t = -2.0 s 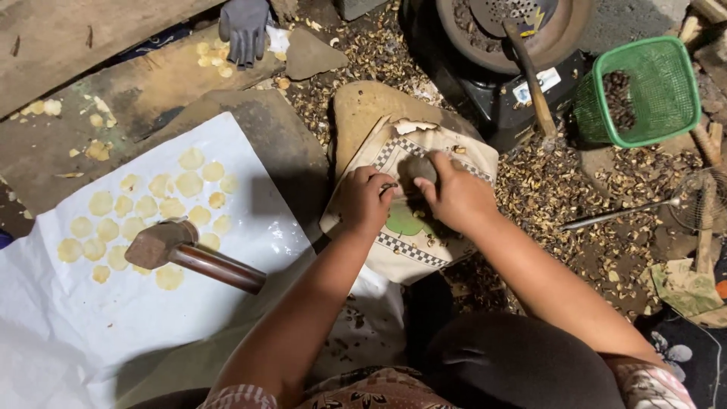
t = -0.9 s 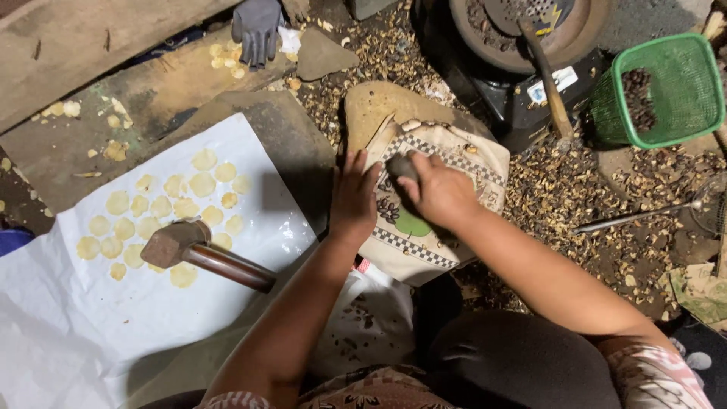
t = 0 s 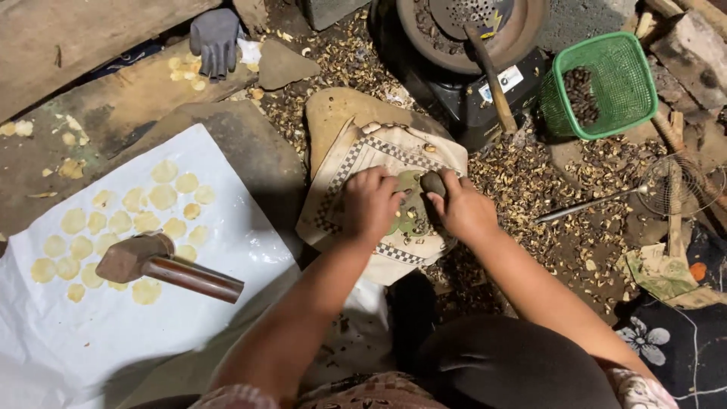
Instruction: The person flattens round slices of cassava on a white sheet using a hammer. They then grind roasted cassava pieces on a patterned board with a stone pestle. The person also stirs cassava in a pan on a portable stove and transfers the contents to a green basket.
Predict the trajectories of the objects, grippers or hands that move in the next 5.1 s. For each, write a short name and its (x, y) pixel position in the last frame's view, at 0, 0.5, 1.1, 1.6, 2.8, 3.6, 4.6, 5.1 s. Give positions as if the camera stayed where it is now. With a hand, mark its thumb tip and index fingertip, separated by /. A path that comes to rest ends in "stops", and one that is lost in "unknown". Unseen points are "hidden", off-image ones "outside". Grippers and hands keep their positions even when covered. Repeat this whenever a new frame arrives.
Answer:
round grey stone pestle: (433, 184) (418, 182) (435, 181) (445, 178) (437, 188) (442, 188) (436, 176) (445, 174)
left hand: (399, 195)/(395, 184) (371, 215)/(373, 210) (359, 142)/(364, 130) (374, 149)/(370, 140) (383, 182)/(379, 172) (416, 203)/(413, 186) (398, 226)/(395, 221) (393, 225)/(393, 220)
right hand: (434, 197)/(443, 173) (419, 192)/(426, 169) (432, 192)/(446, 172) (443, 189)/(455, 170) (434, 197)/(448, 185) (438, 195)/(451, 178) (435, 192)/(443, 167) (416, 199)/(418, 202)

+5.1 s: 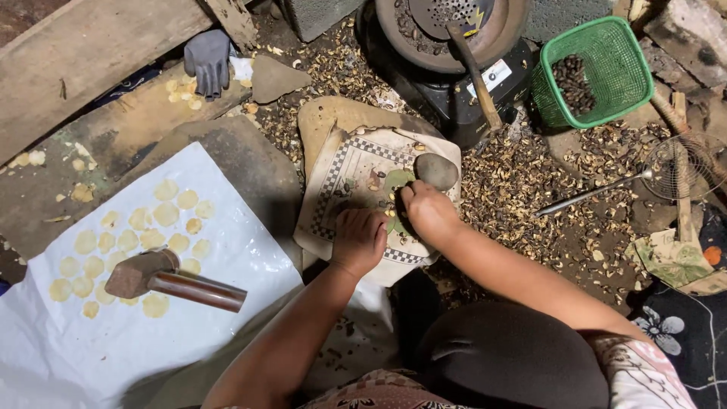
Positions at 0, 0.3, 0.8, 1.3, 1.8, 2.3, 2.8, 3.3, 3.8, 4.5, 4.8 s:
handful of peeled kernels: hidden hidden hidden hidden hidden hidden hidden (366, 209) (366, 211) (357, 221) hidden
left hand: (386, 224)/(386, 219) (379, 215)/(380, 212) (379, 211)/(380, 209) (337, 196)/(356, 202) (382, 215)/(394, 217) (356, 201)/(369, 198) (396, 219)/(398, 213) (363, 190)/(370, 197) (364, 197)/(377, 194) (346, 208)/(359, 201) (209, 207)/(232, 187)
right hand: (410, 197)/(412, 200) (412, 210)/(416, 202) (396, 201)/(398, 194) (370, 193)/(368, 186) (402, 194)/(403, 198) (401, 196)/(404, 193) (410, 211)/(413, 206) (398, 200)/(401, 197) (406, 208)/(402, 199) (369, 213)/(363, 194) (392, 152)/(381, 144)

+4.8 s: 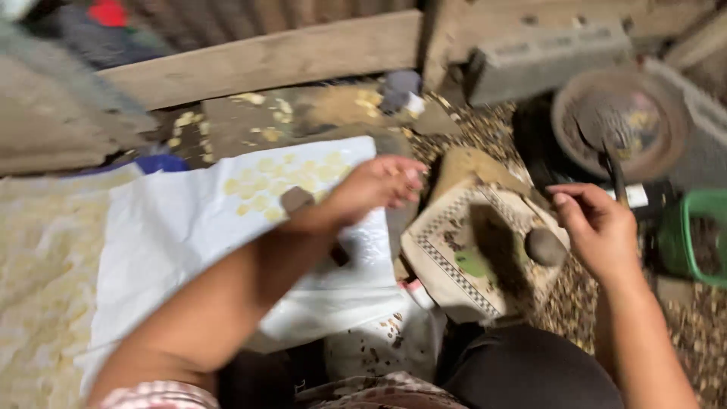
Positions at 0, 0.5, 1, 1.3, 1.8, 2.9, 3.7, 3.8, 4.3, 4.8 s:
hammer with brown handle: (307, 212) (300, 211) (375, 230) (384, 183) (362, 203) (375, 198) (371, 169) (370, 181) (398, 169) (385, 152)
left hand: (408, 175)/(419, 172) (236, 194)/(243, 189) (299, 189)/(297, 187) (341, 205)/(338, 204) (284, 187)/(283, 178) (313, 189)/(307, 169) (286, 190)/(283, 187) (297, 186)/(295, 181) (353, 177)/(353, 177) (278, 187)/(280, 183)
right hand: (554, 201)/(547, 192) (297, 232)/(313, 220) (358, 240)/(378, 246) (367, 196)/(380, 203) (351, 217)/(377, 212) (364, 210)/(391, 201) (359, 182)/(384, 182) (358, 193)/(379, 196) (373, 179)/(388, 186) (369, 171)/(395, 168)

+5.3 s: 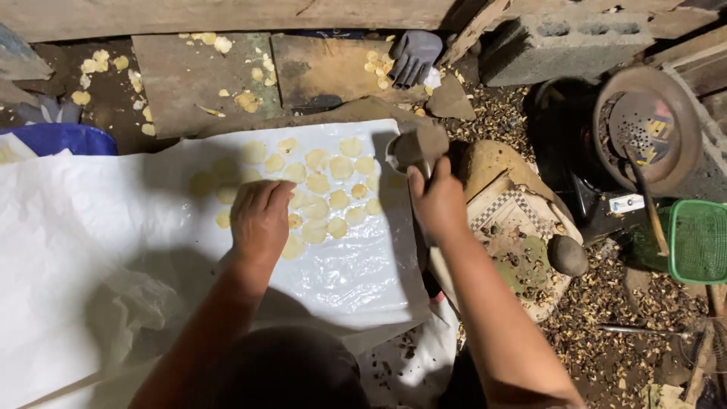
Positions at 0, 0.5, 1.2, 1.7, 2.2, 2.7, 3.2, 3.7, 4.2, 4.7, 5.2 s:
hammer with brown handle: (419, 151) (479, 142) (415, 144) (402, 230) (402, 235) (476, 177) (390, 191) (399, 187) (453, 154) (383, 135) (381, 132)
white plastic sheet with slices: (210, 244) (210, 244) (215, 244) (199, 269) stops
left hand: (294, 189)/(297, 182) (370, 164)/(378, 137) (361, 245)/(353, 198) (347, 287)/(345, 237) (267, 242)/(269, 238) (369, 188)/(370, 170) (254, 211)/(254, 201) (272, 209)/(273, 201) (356, 169)/(360, 144) (306, 225)/(279, 188) (309, 226)/(280, 187)
right hand: (405, 174)/(432, 170) (443, 158)/(451, 158) (397, 166)/(421, 166) (395, 246)/(416, 252) (389, 254)/(412, 256) (443, 202)/(452, 228) (383, 209)/(413, 196) (392, 201)/(417, 191) (424, 178)/(434, 177) (375, 158)/(399, 161) (376, 154)/(402, 154)

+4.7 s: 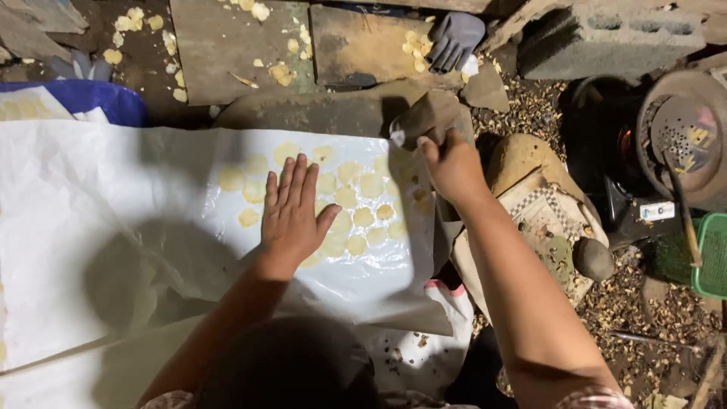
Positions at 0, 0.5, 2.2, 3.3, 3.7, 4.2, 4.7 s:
round grey stone pestle: (593, 258) (593, 258) (593, 258) (593, 258) (593, 258) (593, 258) (571, 239)
hammer with brown handle: (427, 122) (424, 118) (400, 231) stops
perforated ladle with wooden handle: (676, 184) (676, 184) outside outside (720, 191) outside (709, 203)
right hand: (417, 145)/(439, 151) (416, 141)/(440, 143) outside (721, 249)/(724, 246) (698, 233)/(702, 229) (701, 250)/(709, 246) (632, 259)/(620, 253)

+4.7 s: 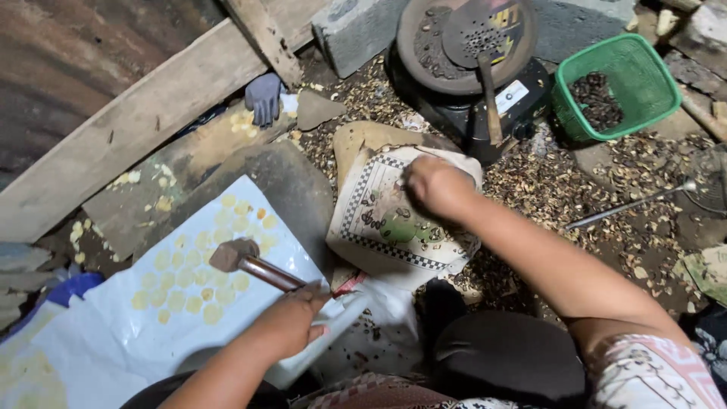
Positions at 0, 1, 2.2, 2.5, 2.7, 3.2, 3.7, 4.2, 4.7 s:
round grey stone pestle: (420, 176) (450, 190) (428, 225) (407, 219) (426, 209) (419, 216) (426, 207) (406, 214) (412, 209)
left hand: (320, 328)/(325, 294) (407, 232)/(408, 214) (408, 219)/(404, 210) (393, 218)/(390, 206) (397, 219)/(394, 203) (393, 217)/(396, 211) (399, 223)/(395, 211) (390, 213)/(387, 202) (395, 215)/(389, 205)
right hand: (424, 171)/(417, 171) (445, 200)/(449, 175) (425, 237)/(428, 215) (407, 226)/(404, 205) (419, 218)/(422, 199) (417, 227)/(417, 204) (419, 216)/(423, 196) (406, 222)/(403, 201) (410, 221)/(412, 199)

